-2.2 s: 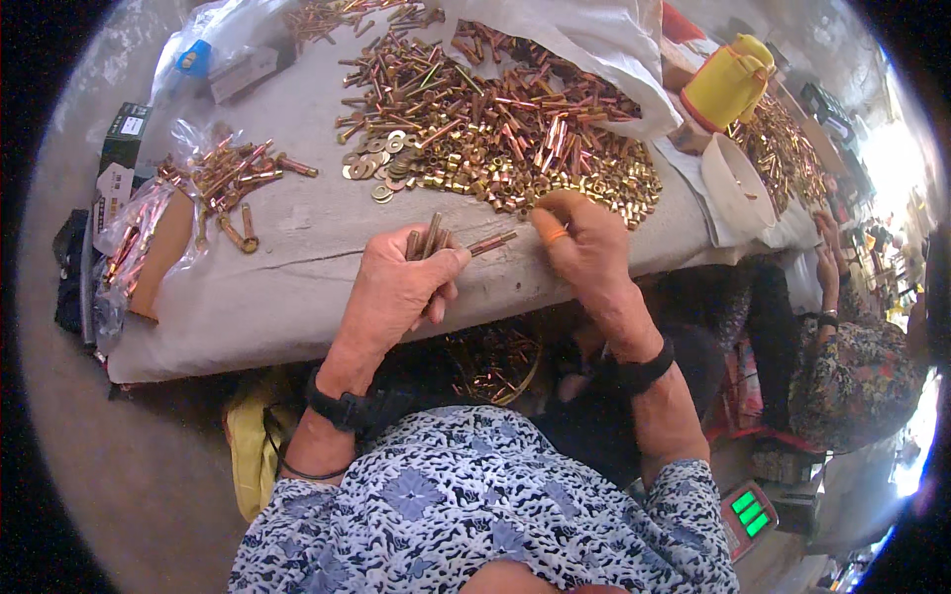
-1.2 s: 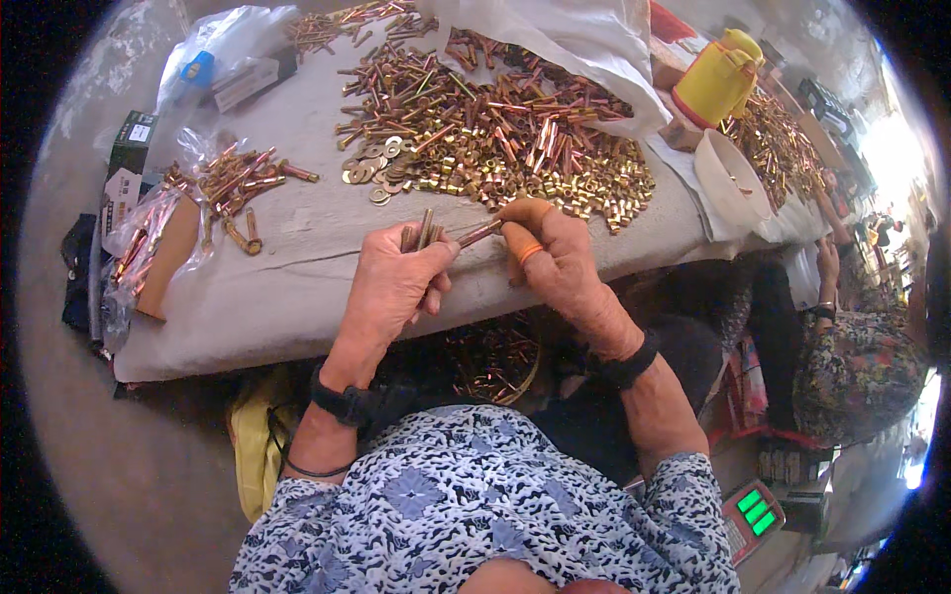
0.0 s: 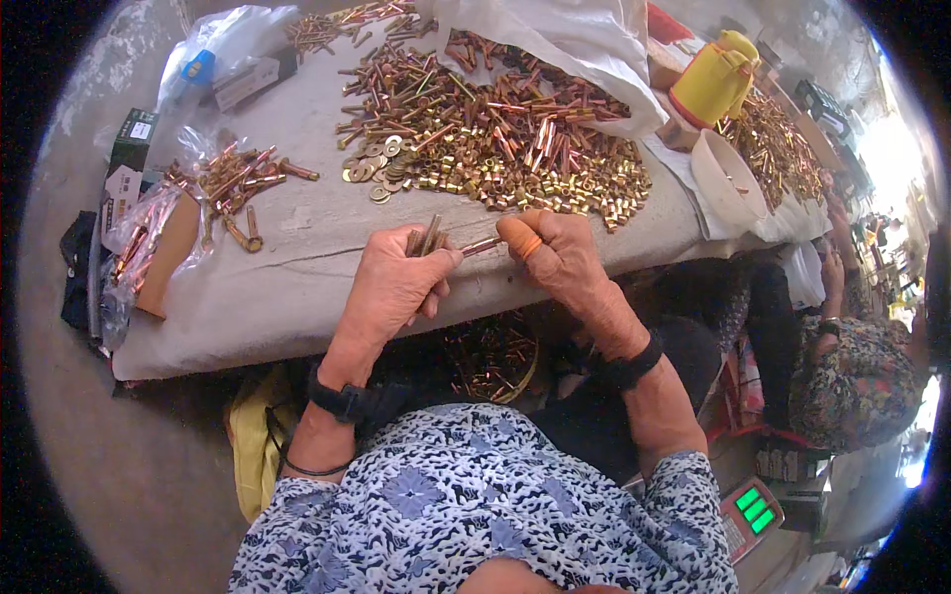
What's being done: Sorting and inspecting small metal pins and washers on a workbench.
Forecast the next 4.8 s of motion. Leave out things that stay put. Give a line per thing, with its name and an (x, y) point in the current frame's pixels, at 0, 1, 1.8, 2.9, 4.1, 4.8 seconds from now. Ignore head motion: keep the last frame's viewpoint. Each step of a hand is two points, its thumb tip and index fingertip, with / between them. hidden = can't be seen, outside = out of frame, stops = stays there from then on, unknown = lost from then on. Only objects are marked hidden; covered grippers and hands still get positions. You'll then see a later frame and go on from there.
bunch of brass bolts: (426, 239) (425, 237) (423, 235) (420, 237) (316, 239) (346, 245)
left hand: (458, 252)/(450, 258) (458, 249)/(450, 256) (455, 248)/(450, 253) (453, 246)/(447, 255) (324, 208)/(332, 209) (362, 222)/(373, 228)
right hand: (504, 229)/(506, 234) (505, 229)/(513, 223) (510, 224)/(512, 218) (498, 224)/(497, 225) (411, 214)/(400, 187) (414, 220)/(426, 216)

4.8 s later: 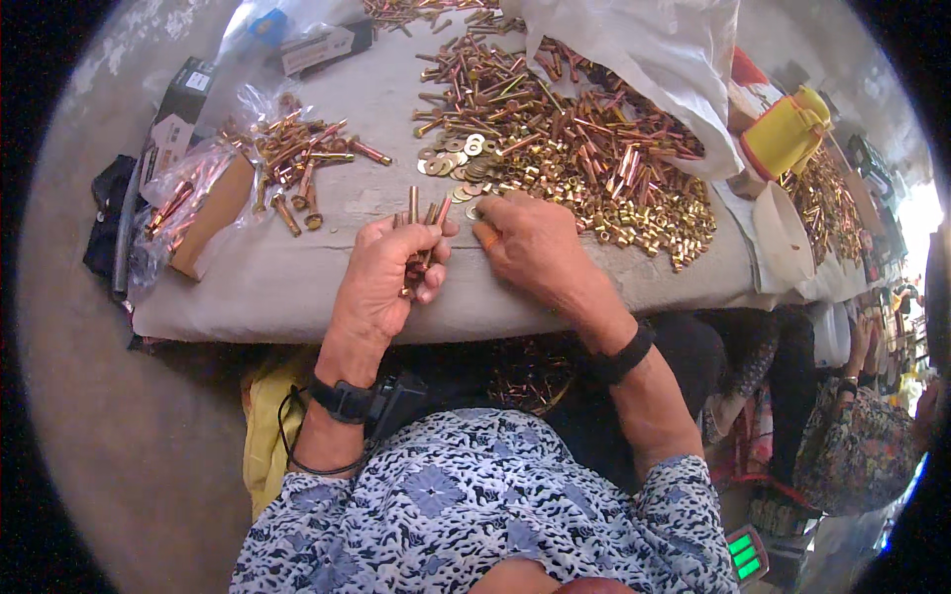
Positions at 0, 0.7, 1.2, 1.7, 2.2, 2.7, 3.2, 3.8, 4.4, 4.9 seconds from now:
bunch of brass bolts: (416, 241) (447, 238) (438, 238) (475, 237) (481, 235) (494, 237) (501, 239) (511, 243) (514, 248) (519, 250)
brass anchor bolt: (441, 215) (478, 232) (476, 218) (512, 233) (518, 229) (530, 223) (546, 243) (555, 253) (559, 259) (570, 261)
flat brass washer: hidden hidden hidden (524, 219) (519, 228) (530, 224) (544, 245) (549, 256) (551, 262) (555, 266)
copper-colored metal sleeve: hidden hidden hidden hidden hidden (629, 179) (576, 225) (585, 242) (587, 249) (584, 258)
left hand: (437, 221)/(446, 228) (471, 235)/(466, 231) (465, 228)/(465, 225) (499, 241)/(498, 243) (507, 230)/(502, 230) (520, 232)/(517, 238) (534, 250)/(530, 254) (539, 263)/(533, 263) (540, 268)/(534, 271) (537, 265)/(533, 275)
right hand: (487, 225)/(498, 223) (511, 216)/(508, 207) (496, 225)/(500, 220) (529, 225)/(526, 212) (616, 187)/(631, 174) (632, 195)/(636, 187) (599, 236)/(593, 215) (609, 250)/(602, 228) (606, 256)/(601, 239) (602, 262)/(600, 247)

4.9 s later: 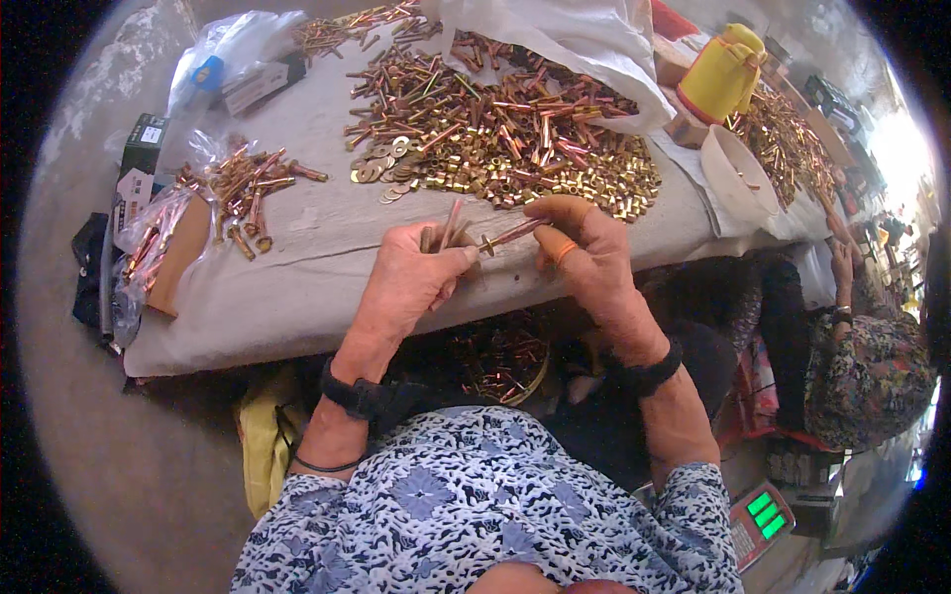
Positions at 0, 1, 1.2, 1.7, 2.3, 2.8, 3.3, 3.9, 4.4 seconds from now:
copper-colored metal sleeve: (516, 232) (498, 245) (497, 243) (499, 245) (501, 254) stops
left hand: (469, 247)/(467, 258) (481, 253)/(475, 266) (481, 251)/(473, 265) (486, 252)/(481, 267) (485, 261)/(479, 272) stops
right hand: (535, 233)/(531, 218) (584, 214)/(586, 208) (587, 208)/(592, 202) (533, 241)/(528, 226) (529, 244)/(527, 235) (530, 245)/(531, 242) (545, 221)/(544, 238) (531, 248)/(526, 244) (534, 256)/(526, 243)

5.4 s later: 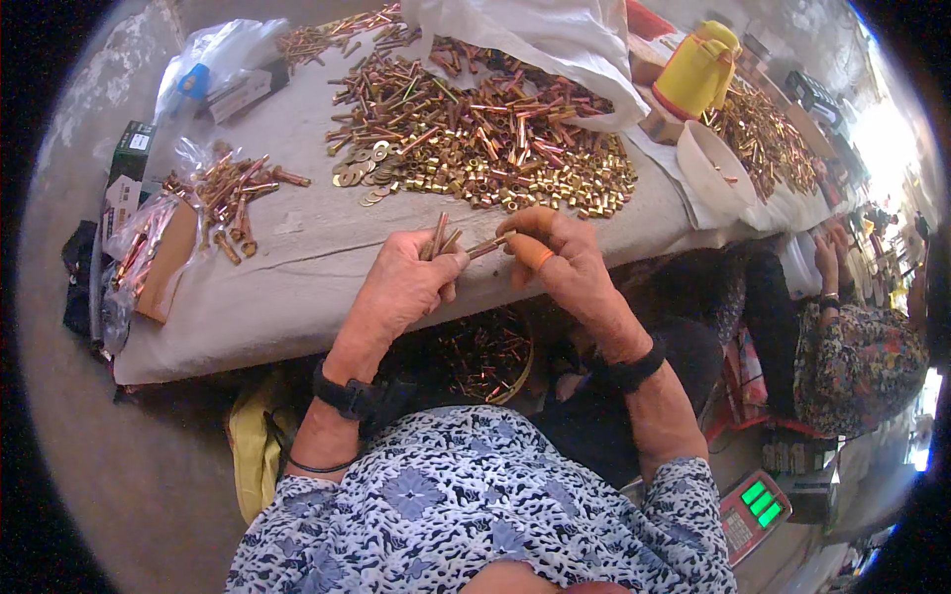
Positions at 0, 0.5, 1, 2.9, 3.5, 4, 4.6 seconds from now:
bunch of brass bolts: (438, 242) (441, 246) (440, 238) hidden (328, 245) (351, 240) (387, 250)
brass anchor bolt: hidden hidden hidden hidden (357, 215) (392, 213) (424, 220)
flat brass washer: hidden hidden hidden hidden (387, 214) (425, 198) (434, 202)
left hand: (468, 256)/(460, 270) (469, 260)/(463, 270) (466, 255)/(463, 266) (225, 190)/(236, 204) (349, 223)/(366, 231) (380, 228)/(398, 239) (407, 228)/(425, 242)
right hand: (511, 238)/(505, 235) (509, 241)/(511, 247) (514, 224)/(515, 235) (469, 217)/(469, 202) (398, 224)/(406, 220) (431, 201)/(433, 201) (467, 215)/(461, 182)

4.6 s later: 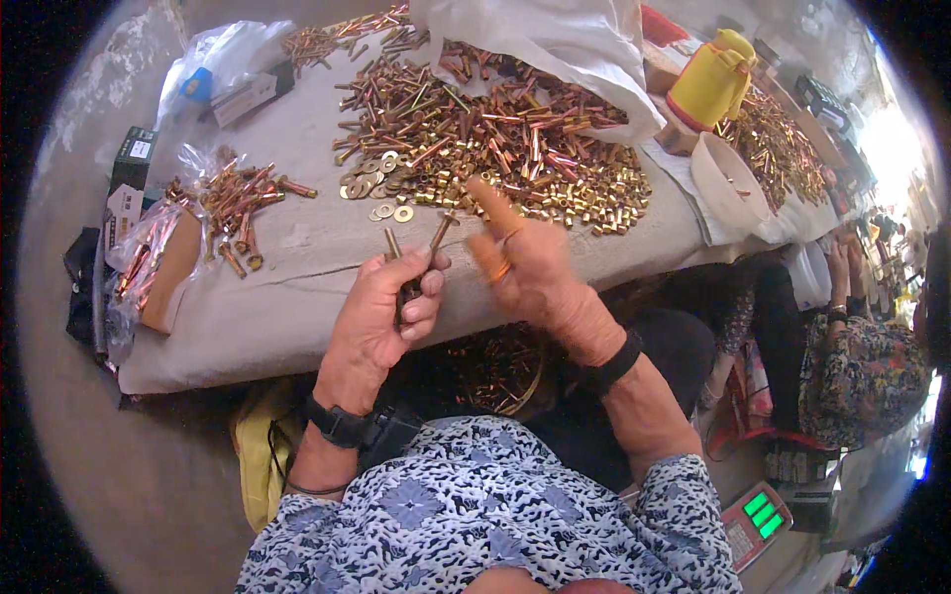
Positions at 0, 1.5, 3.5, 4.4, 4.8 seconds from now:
bunch of brass bolts: (400, 267) (432, 263) (441, 268) stops
brass anchor bolt: (438, 238) (478, 272) (495, 265) (498, 272) (493, 274)
left hand: (422, 246)/(439, 260) (470, 261)/(479, 274) (476, 277)/(475, 284) (475, 284)/(471, 297) (472, 284)/(468, 297)
right hand: (483, 232)/(477, 198) (503, 258)/(502, 256) (522, 261)/(506, 244) (521, 268)/(513, 250) (521, 272)/(515, 262)

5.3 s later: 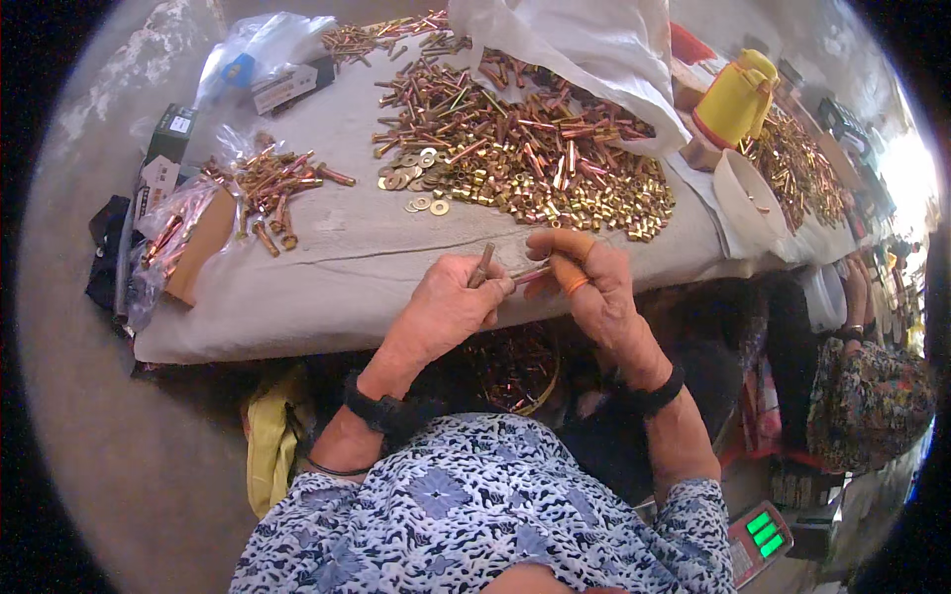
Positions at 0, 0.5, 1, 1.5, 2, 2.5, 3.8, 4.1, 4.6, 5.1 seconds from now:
bunch of brass bolts: (481, 267) (473, 267) (473, 267) (472, 266) (449, 246) (428, 245) hidden (423, 243) (448, 253) (454, 251)
brass anchor bolt: (529, 276) (525, 275) (520, 271) (521, 272) (491, 237) (477, 227) hidden hidden hidden hidden
flat brass washer: hidden hidden hidden hidden hidden hidden hidden (455, 198) (460, 232) (467, 232)
left hand: (511, 284)/(506, 293) (505, 283)/(503, 301) (503, 279)/(499, 290) (504, 278)/(500, 288) (478, 248)/(483, 261) (462, 242)/(474, 242) (341, 224)/(347, 218) (433, 244)/(445, 252) (450, 258)/(457, 283) (457, 243)/(473, 250)
right hand: (552, 257)/(538, 239) (551, 277)/(546, 259) (549, 261)/(551, 268) (548, 252)/(556, 263) (605, 226)/(562, 196) (564, 241)/(546, 227) (440, 221)/(449, 219) (457, 210)/(468, 213) (466, 233)/(466, 228) (545, 171)/(555, 167)

